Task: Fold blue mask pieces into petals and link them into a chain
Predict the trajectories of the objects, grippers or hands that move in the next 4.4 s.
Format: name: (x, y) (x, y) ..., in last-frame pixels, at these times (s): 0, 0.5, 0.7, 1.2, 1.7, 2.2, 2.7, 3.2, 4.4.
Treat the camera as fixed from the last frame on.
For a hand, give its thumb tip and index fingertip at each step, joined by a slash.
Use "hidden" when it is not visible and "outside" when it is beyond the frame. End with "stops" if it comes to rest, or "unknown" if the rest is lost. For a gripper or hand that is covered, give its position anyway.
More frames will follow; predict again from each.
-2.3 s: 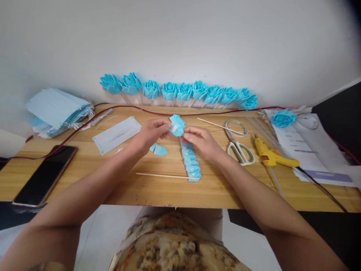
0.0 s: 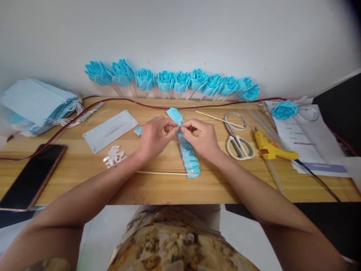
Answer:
right hand: (182, 129)/(181, 133) (182, 129)/(181, 133) (182, 130)/(181, 134) (182, 129)/(181, 133) (183, 126)/(184, 132) (183, 129)/(187, 135) (183, 130)/(188, 136) (182, 128)/(186, 134) (182, 130)/(180, 133)

